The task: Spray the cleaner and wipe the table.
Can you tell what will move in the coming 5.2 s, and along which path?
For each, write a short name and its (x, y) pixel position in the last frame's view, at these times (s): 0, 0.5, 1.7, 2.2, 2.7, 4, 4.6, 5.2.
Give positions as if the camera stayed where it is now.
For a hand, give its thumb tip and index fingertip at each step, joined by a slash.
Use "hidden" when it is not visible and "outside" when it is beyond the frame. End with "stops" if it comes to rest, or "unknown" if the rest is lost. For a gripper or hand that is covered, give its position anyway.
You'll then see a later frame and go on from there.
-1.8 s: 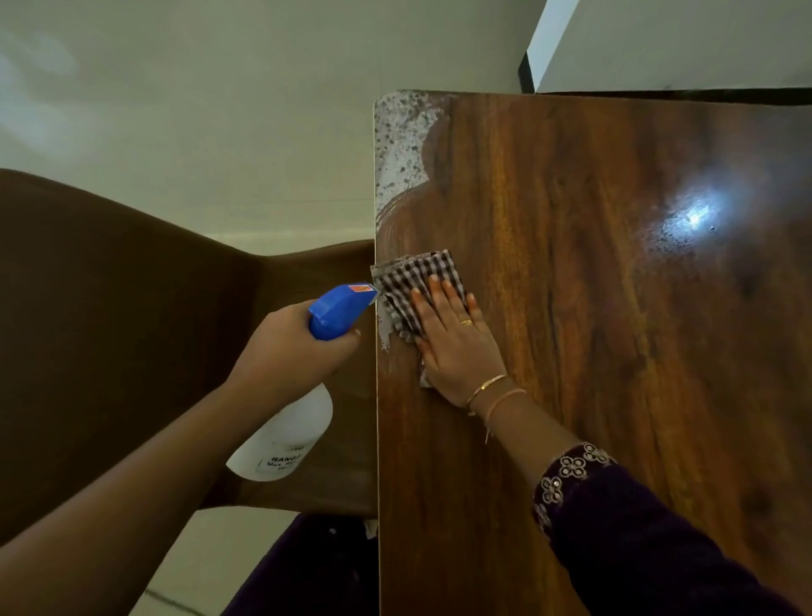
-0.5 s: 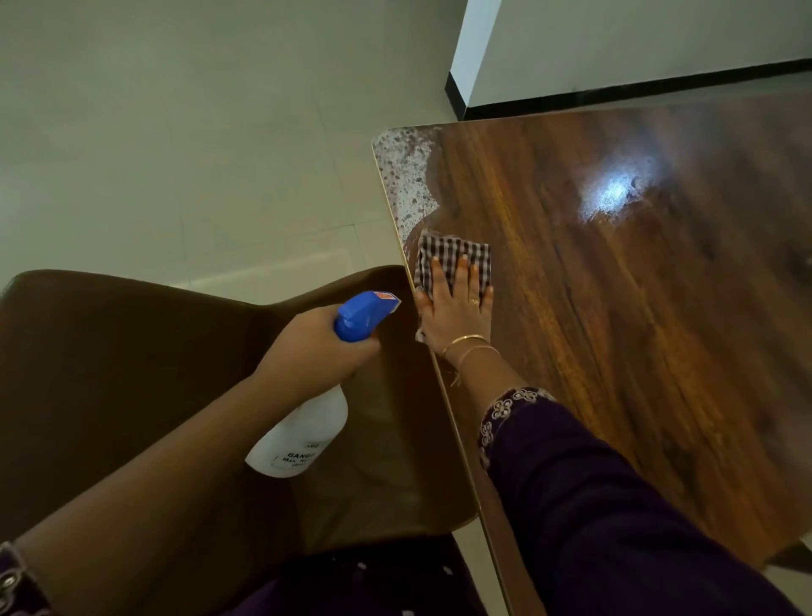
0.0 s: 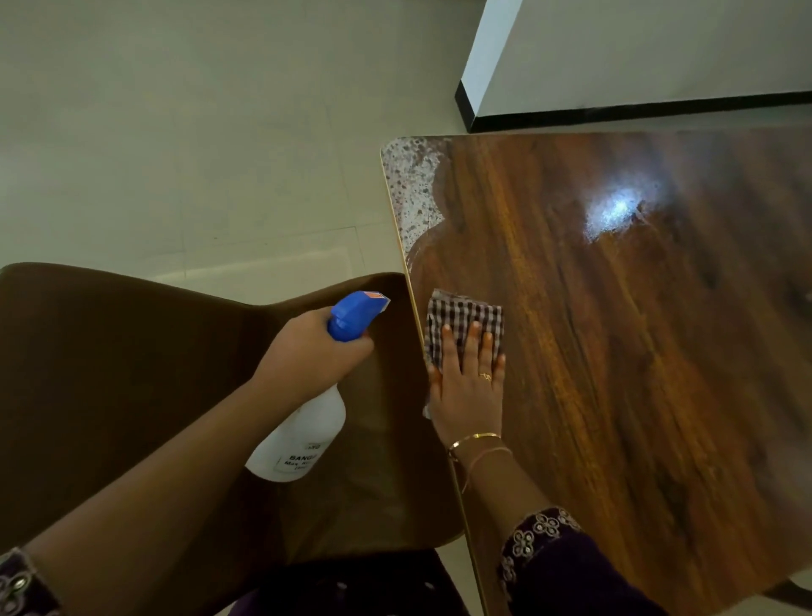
white spray bottle with blue nozzle: (313, 395) (332, 314) (316, 284) (320, 302) (332, 305) (318, 269) (312, 264) (330, 296)
checkered rag: (464, 337) (463, 208) (414, 164) (397, 248) (442, 239) (476, 202) (414, 229) (450, 207)
left hand: (367, 337)/(357, 341) (379, 263)/(366, 268) (353, 233)/(338, 242) (360, 246)/(346, 258) (374, 249)/(359, 259) (356, 215)/(347, 220) (347, 212)/(341, 218) (369, 244)/(357, 249)
right hand: (433, 367)/(449, 331) (442, 226)/(458, 197) (425, 178)/(437, 148) (408, 227)/(396, 219) (511, 229)/(499, 211) (445, 177)/(489, 163) (385, 226)/(380, 192) (424, 193)/(433, 168)

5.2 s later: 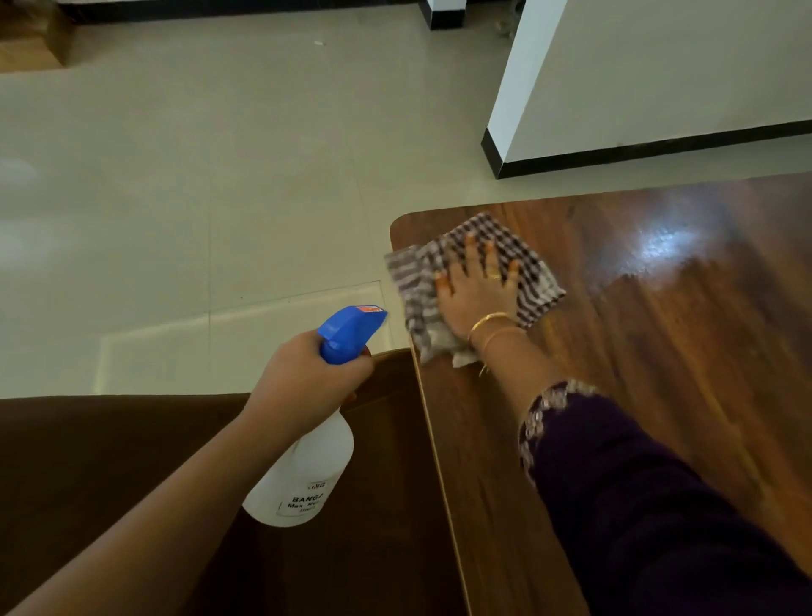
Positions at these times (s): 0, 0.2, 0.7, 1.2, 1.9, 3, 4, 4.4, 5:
white spray bottle with blue nozzle: (317, 424) (316, 445) (309, 439) (299, 466) outside outside outside outside outside
checkered rag: (472, 287) (469, 392) (450, 298) (454, 347) (514, 511) outside outside outside outside
left hand: (367, 355)/(354, 359) (372, 376)/(355, 378) (358, 371)/(341, 374) (353, 393)/(334, 397) outside outside outside outside outside
right hand: (441, 274)/(451, 242) (425, 387)/(427, 347) (402, 289)/(411, 250) (411, 345)/(413, 303) (465, 499)/(478, 443) outside outside outside outside

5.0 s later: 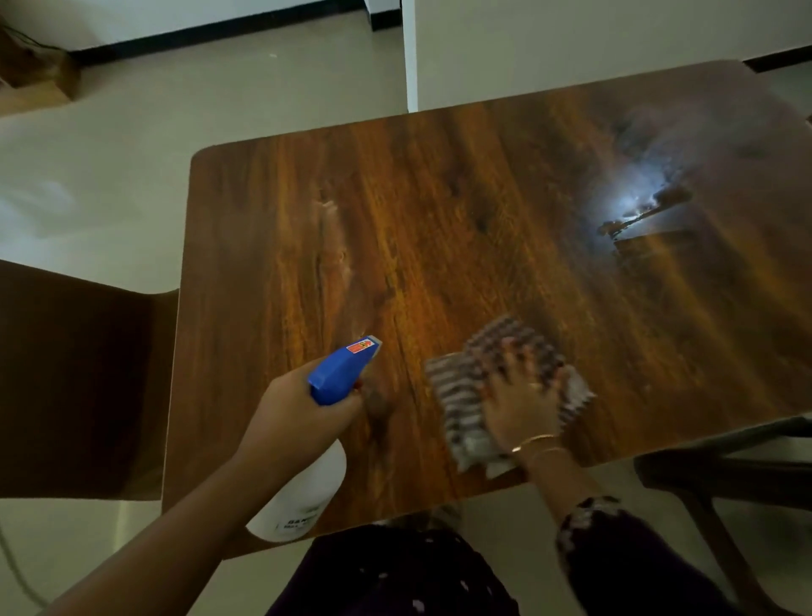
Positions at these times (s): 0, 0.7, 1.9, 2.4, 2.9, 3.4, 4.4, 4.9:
white spray bottle with blue nozzle: (313, 448) (316, 418) (656, 354) (586, 297) (558, 280) (604, 237) (647, 181) (593, 152)
checkered rag: (504, 395) (476, 375) (637, 385) (610, 320) (650, 257) (648, 212) (714, 168) (656, 127)
left hand: (358, 392)/(352, 391) (369, 370)/(361, 373) (684, 313)/(672, 318) (607, 260)/(608, 260) (579, 250)/(579, 247) (621, 203)/(610, 206) (655, 143)/(638, 150) (614, 117)/(601, 123)
right hand: (483, 396)/(482, 369) (457, 371)/(457, 341) (628, 379)/(596, 357) (582, 317)/(574, 292) (611, 261)/(624, 235) (629, 201)/(630, 182) (696, 162)/(702, 150) (643, 116)/(643, 103)

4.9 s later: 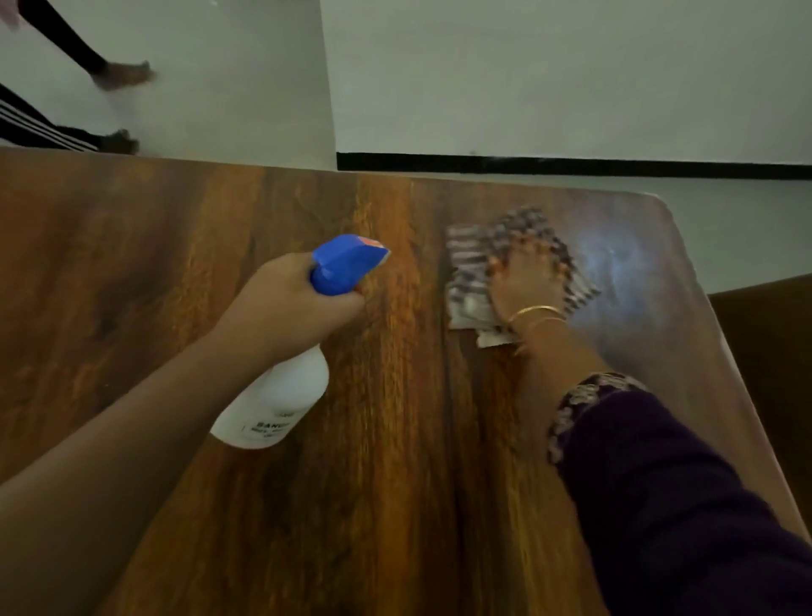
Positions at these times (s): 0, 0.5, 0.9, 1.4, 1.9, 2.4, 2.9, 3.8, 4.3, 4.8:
white spray bottle with blue nozzle: (297, 352) (290, 308) (253, 285) (278, 274) (412, 272) (508, 283) (556, 270) (643, 468) outside outside
checkered rag: (514, 276) (440, 287) (383, 261) (453, 230) (538, 225) (608, 227) (649, 284) (714, 458) outside outside
left hand: (359, 292)/(342, 293) (365, 259)/(348, 264) (338, 237)/(315, 239) (360, 228)/(342, 234) (481, 231)/(468, 227) (574, 247)/(565, 247) (627, 235)/(621, 233) (734, 431)/(714, 430) outside outside
right hand: (494, 256)/(508, 231) (422, 268)/(421, 240) (350, 246)/(353, 224) (416, 215)/(433, 188) (523, 200)/(531, 170) (601, 203)/(614, 179) (660, 269)/(685, 247) (723, 443)/(754, 413) outside outside

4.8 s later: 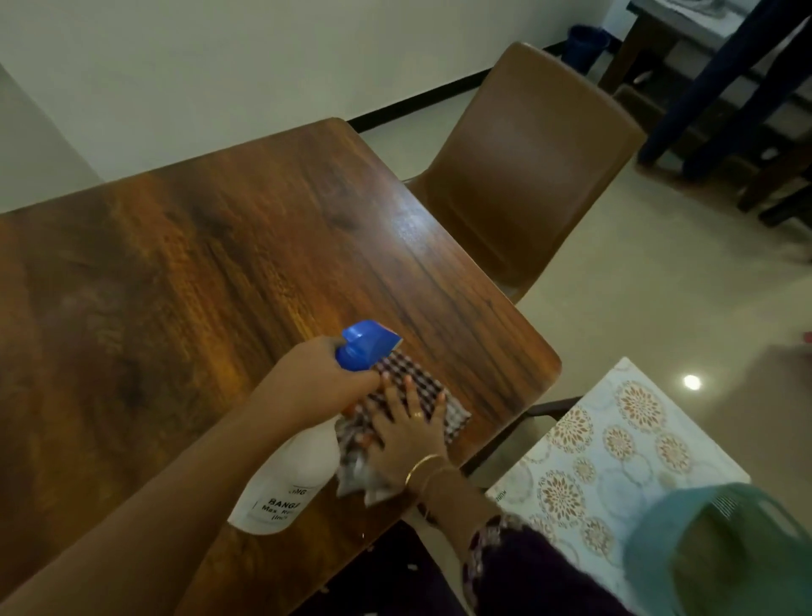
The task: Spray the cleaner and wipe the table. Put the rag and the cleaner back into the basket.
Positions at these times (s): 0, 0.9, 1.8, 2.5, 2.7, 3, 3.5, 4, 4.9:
white spray bottle with blue nozzle: (311, 436) (320, 478) (416, 503) (536, 538) (582, 568) (645, 597) outside outside (713, 598)
checkered rag: (396, 424) (447, 391) (475, 414) (566, 482) (629, 506) (709, 567) outside outside outside
left hand: (380, 372)/(351, 381) (392, 410)/(367, 419) (455, 430)/(448, 441) (570, 456)/(561, 482) (631, 500)/(621, 510) (688, 545)/(691, 543) outside outside/(772, 563) (759, 603)/(723, 577)
right hand: (358, 434)/(365, 386) (422, 400)/(437, 356) (467, 447)/(460, 395) (580, 467)/(567, 462) (643, 482)/(640, 488) (730, 550)/(734, 561) outside outside outside

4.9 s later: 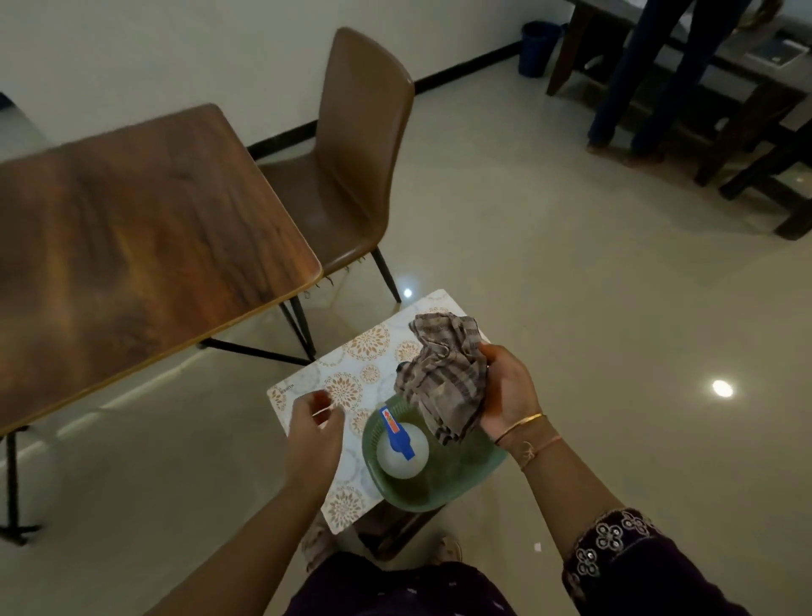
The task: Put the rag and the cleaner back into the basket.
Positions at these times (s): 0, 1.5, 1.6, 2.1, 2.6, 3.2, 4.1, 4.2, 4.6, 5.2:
checkered rag: (444, 375) (230, 334) (251, 340) (291, 343) (274, 297) (290, 292) (338, 299) (342, 312) (350, 325) (345, 353)
left hand: (341, 402)/(328, 388) (168, 235)/(175, 240) (190, 266)/(184, 275) (234, 353)/(212, 267) (192, 237)/(210, 227) (234, 271)/(246, 254) (242, 283)/(292, 288) (253, 283)/(306, 301) (308, 359)/(308, 332) (317, 334)/(347, 340)
right hand: (471, 344)/(440, 330) (297, 318)/(280, 318) (299, 314)/(292, 301) (324, 323)/(324, 276) (351, 259)/(319, 245) (370, 243)/(353, 241) (399, 238)/(377, 258) (408, 244)/(381, 267) (378, 301)/(366, 281) (437, 326)/(436, 341)

